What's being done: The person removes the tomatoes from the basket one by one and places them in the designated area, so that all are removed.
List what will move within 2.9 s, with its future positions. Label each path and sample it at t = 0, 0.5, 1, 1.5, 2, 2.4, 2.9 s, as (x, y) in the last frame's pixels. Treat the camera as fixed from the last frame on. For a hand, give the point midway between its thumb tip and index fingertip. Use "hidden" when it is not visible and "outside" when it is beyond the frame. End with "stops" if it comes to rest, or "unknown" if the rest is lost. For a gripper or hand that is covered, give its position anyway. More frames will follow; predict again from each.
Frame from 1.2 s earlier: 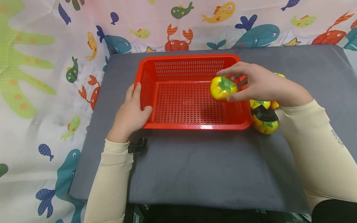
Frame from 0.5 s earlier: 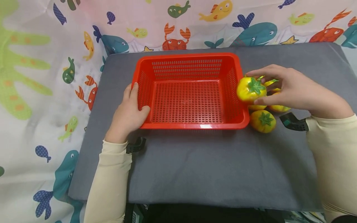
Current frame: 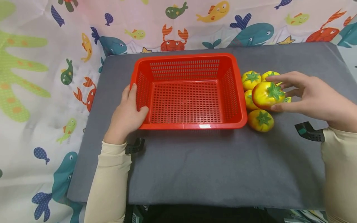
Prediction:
yellow toy tomato: (268, 95) (281, 104) (289, 110) (287, 117) (285, 118) stops
right hand: (267, 94) (281, 103) (288, 109) (287, 116) (285, 117) stops

